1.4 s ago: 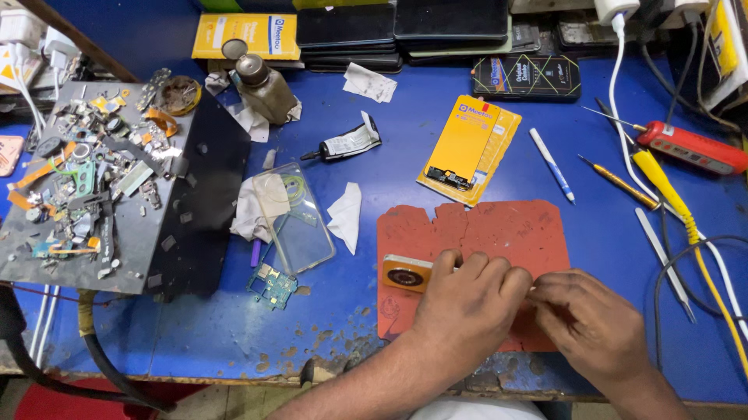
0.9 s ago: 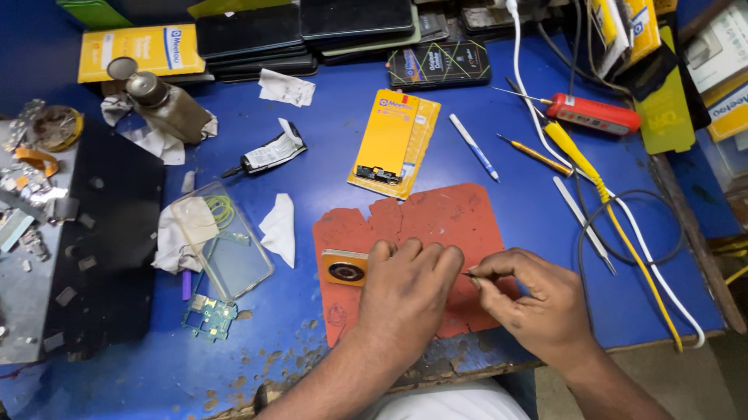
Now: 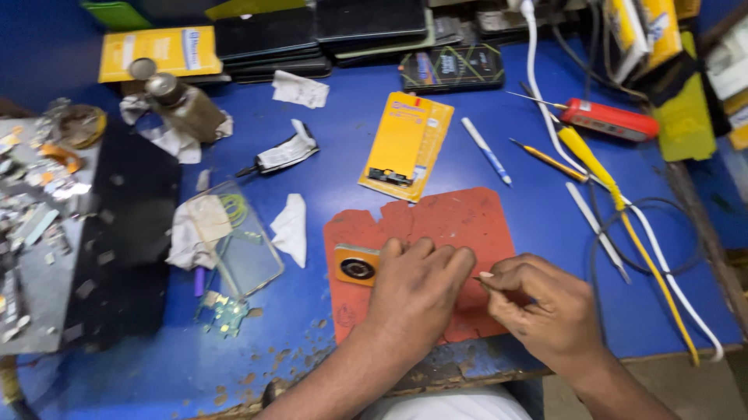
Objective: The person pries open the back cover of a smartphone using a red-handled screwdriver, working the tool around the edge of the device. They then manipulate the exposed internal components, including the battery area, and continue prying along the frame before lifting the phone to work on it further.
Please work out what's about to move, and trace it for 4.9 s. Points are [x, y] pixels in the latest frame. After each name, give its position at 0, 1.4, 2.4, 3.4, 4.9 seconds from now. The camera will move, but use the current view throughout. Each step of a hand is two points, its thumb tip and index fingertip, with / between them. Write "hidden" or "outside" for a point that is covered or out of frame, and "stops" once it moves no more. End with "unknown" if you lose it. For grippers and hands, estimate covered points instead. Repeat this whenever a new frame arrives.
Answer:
smartphone body: [374, 254] [402, 249] [382, 261] [384, 259] [429, 256]
orange phone back cover with black inside: [372, 271] [389, 256] [373, 268] [375, 265] [425, 277]
left hand: [454, 278]/[460, 273] [469, 273]/[467, 250] [454, 286]/[451, 278] [454, 289]/[454, 270] [401, 278]/[376, 263]
right hand: [492, 287]/[499, 285] [502, 265]/[497, 257] [470, 313]/[481, 304] [453, 309]/[465, 276] [459, 296]/[462, 284]

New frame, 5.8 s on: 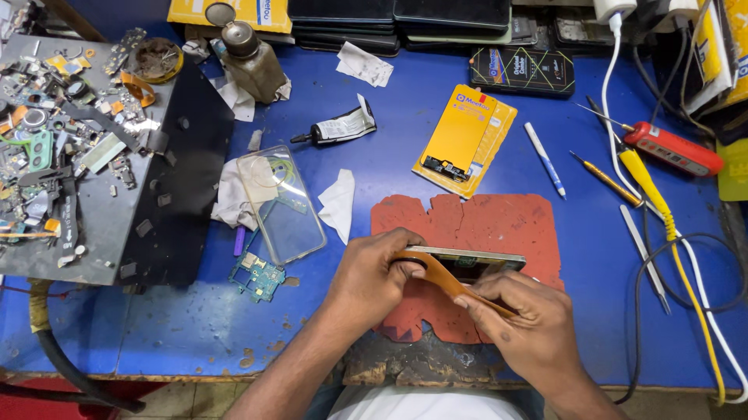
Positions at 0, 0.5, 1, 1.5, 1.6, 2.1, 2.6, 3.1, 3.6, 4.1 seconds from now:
smartphone body: [467, 260] [470, 263] [459, 250] [456, 257] [455, 257] [457, 258] [453, 260] [451, 259] [452, 259] [463, 248]
orange phone back cover with black inside: [451, 283] [450, 287] [448, 267] [438, 273] [436, 273] [438, 275] [435, 279] [437, 281] [441, 283] [460, 276]
left hand: [420, 263]/[422, 244] [423, 267]/[424, 251] [422, 269]/[424, 244] [413, 266]/[426, 248] [415, 268]/[426, 250] [413, 270]/[427, 252] [413, 270]/[424, 253] [410, 272]/[424, 253] [414, 272]/[426, 254] [428, 259]/[437, 236]
right hand: [466, 301]/[473, 295] [468, 311]/[472, 299] [444, 286]/[463, 261] [441, 284]/[466, 285] [442, 287]/[465, 285] [440, 290]/[462, 289] [438, 292]/[461, 289] [440, 296]/[460, 293] [445, 296]/[464, 291] [465, 278]/[476, 270]

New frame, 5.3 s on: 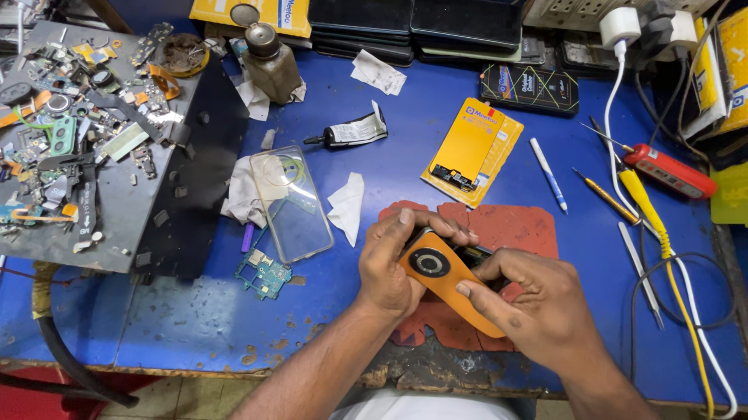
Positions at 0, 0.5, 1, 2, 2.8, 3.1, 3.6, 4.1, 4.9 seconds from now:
smartphone body: [470, 254] [472, 260] [473, 265] [448, 268] [433, 279] [435, 281] [438, 290] [440, 293] [448, 293]
orange phone back cover with black inside: [457, 283] [460, 288] [460, 298] [472, 227] [472, 215] [466, 201] [504, 162] [492, 133] [496, 135]
left hand: [403, 209]/[446, 232] [393, 215]/[444, 236] [384, 217]/[443, 235] [376, 190]/[424, 165] [379, 196]/[440, 192] [385, 199]/[443, 199] [396, 210]/[463, 228] [406, 213]/[474, 237] [418, 217]/[483, 249]
right hand: [467, 287]/[476, 285] [466, 296]/[478, 297] [464, 308]/[477, 307] [535, 207]/[494, 206] [472, 215]/[476, 199] [474, 207]/[480, 194] [493, 181]/[497, 155] [486, 147]/[486, 133] [494, 145]/[487, 131]

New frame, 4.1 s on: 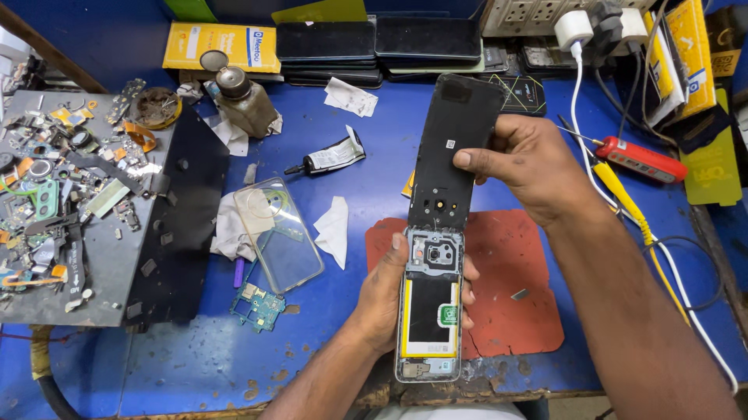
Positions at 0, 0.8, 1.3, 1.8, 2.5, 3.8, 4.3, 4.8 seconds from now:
smartphone body: [431, 306] [439, 305] [437, 299] [420, 287] [430, 279] [439, 336] [437, 317] [438, 317]
orange phone back cover with black inside: [453, 152] [457, 153] [462, 143] [606, 101] [500, 241] stops
red-handled screwdriver: [642, 160] [642, 160] [642, 160] [631, 153] [620, 145] [561, 359] [515, 396] outside
left hand: [389, 232]/[458, 247] [400, 235]/[468, 257] [390, 234]/[451, 233] [362, 229]/[420, 194] [399, 284]/[370, 214] [424, 392]/[392, 327] [398, 343]/[411, 307] [390, 381]/[399, 351]
right hand: [458, 160]/[456, 146] [466, 156]/[458, 143] [476, 146]/[468, 133] [620, 110]/[610, 107] [608, 163]/[620, 127] [538, 361]/[569, 324] [516, 391]/[480, 341] outside/[441, 403]

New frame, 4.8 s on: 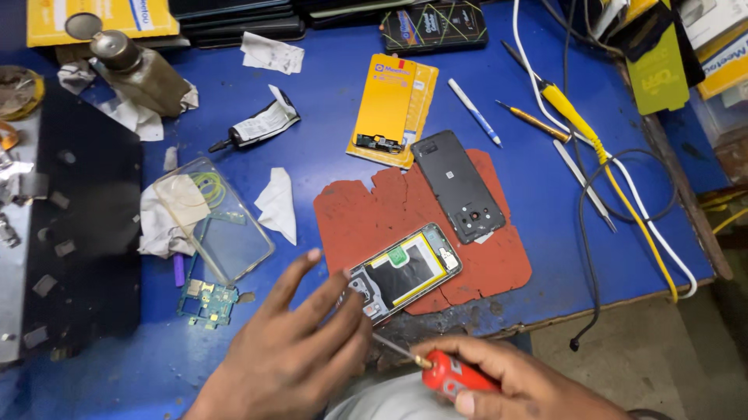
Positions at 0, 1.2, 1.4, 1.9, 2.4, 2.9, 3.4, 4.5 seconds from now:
red-handled screwdriver: [462, 377] [545, 292] [549, 293] [553, 307] [551, 309] [552, 295] [554, 302] [548, 308]
left hand: [358, 350]/[362, 319] [370, 334]/[341, 268] [365, 332]/[337, 264] [370, 325]/[343, 259] [368, 324]/[342, 260] [364, 316]/[346, 250] stops
right hand: [455, 403]/[420, 359] [540, 318]/[533, 263] [545, 311]/[536, 265] [550, 328]/[549, 278] [548, 325]/[545, 279] [558, 312]/[543, 269] [564, 317]/[542, 273] [551, 321]/[535, 278]

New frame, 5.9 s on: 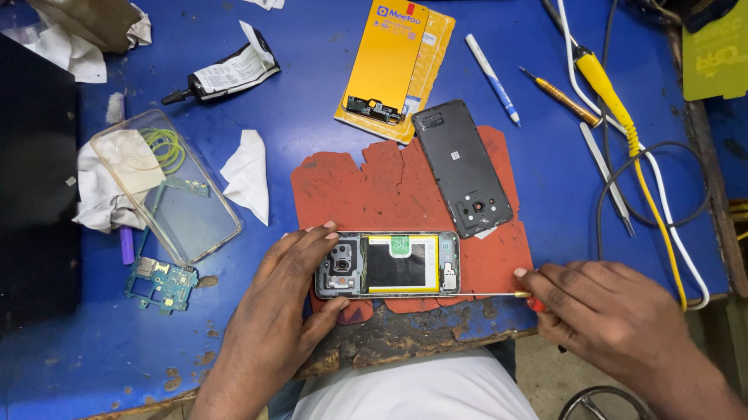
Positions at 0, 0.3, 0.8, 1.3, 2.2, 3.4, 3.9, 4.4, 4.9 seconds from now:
red-handled screwdriver: [539, 304] [540, 308] [545, 307] [537, 299] [529, 316] [521, 318] [521, 318] [521, 315] [515, 315]
right hand: [540, 314]/[524, 272] [542, 324]/[537, 283] [543, 322]/[537, 278] [541, 311]/[535, 270] [521, 341]/[524, 285] [514, 339]/[518, 284] [514, 341]/[518, 285] [516, 337]/[518, 283] [511, 340]/[512, 283]

